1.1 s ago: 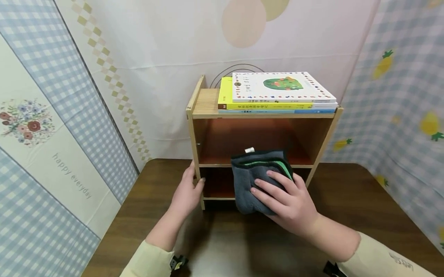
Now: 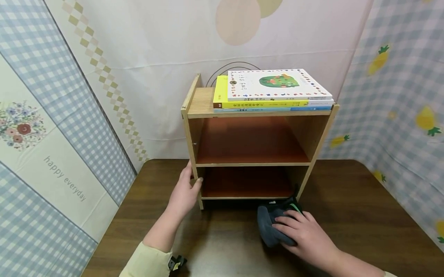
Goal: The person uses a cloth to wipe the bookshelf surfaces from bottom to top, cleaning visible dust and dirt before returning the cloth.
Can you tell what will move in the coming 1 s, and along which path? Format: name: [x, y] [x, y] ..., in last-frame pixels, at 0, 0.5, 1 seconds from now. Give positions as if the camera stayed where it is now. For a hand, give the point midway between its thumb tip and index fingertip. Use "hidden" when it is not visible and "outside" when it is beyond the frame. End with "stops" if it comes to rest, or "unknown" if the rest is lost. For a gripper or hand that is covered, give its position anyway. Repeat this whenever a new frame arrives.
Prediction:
folded dark gray cloth with green trim: [279, 222] [280, 229] [281, 233]

